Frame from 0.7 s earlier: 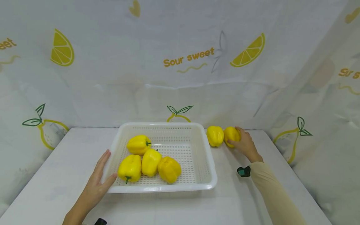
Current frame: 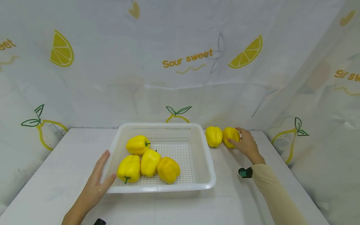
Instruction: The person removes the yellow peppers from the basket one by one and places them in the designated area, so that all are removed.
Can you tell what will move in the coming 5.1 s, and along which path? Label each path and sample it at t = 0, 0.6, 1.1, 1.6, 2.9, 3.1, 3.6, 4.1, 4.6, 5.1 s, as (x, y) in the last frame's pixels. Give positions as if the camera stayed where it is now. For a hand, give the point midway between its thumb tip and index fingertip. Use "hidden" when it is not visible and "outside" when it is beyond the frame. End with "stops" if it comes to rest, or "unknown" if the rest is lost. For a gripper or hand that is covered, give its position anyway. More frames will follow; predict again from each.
right hand: (237, 134) (236, 133) (231, 133) (223, 134) (200, 147) (197, 149) (188, 155) (178, 162) (170, 167) (168, 169)

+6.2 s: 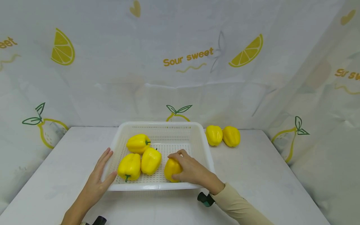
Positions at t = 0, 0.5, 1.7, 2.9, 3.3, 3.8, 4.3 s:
yellow bell pepper: (174, 169) (175, 169) (174, 168) (173, 165) (172, 164) (172, 163) (173, 160)
right hand: (174, 168) (173, 170) (173, 169) (173, 166) (172, 165) (170, 164) (172, 161)

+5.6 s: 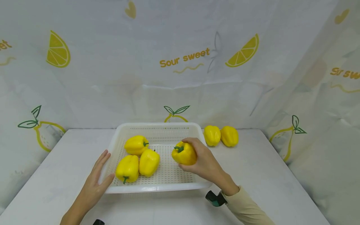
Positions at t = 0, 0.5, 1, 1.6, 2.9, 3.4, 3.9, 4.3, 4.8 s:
yellow bell pepper: (184, 154) (192, 151) (204, 143) (213, 139) (230, 135) (236, 132) (243, 131) (246, 130) (249, 131)
right hand: (185, 154) (193, 150) (205, 143) (215, 138) (231, 133) (239, 130) (245, 129) (250, 128) (255, 128)

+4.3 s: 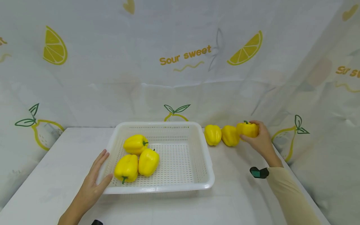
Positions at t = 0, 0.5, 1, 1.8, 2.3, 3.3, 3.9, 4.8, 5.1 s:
yellow bell pepper: (247, 130) (250, 131) (251, 134) (248, 137) stops
right hand: (251, 128) (256, 128) (257, 130) (253, 134) (254, 134) (255, 133) (252, 131) (238, 130) (232, 132)

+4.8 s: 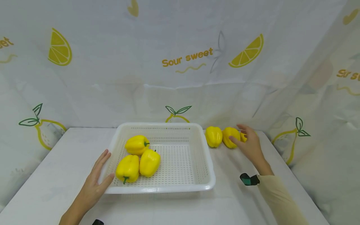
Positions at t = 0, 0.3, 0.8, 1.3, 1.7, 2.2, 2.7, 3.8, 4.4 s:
right hand: (239, 132) (233, 133) (225, 136) (217, 141) (209, 144) (202, 146) (192, 151) (173, 161) (162, 166)

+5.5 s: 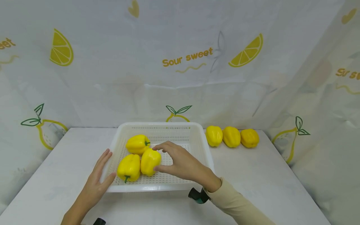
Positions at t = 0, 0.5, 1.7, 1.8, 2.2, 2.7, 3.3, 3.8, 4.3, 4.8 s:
right hand: (158, 160) (160, 148) (156, 149) (156, 150) (156, 155) (155, 157) (155, 160) (157, 163) (159, 164) (154, 163)

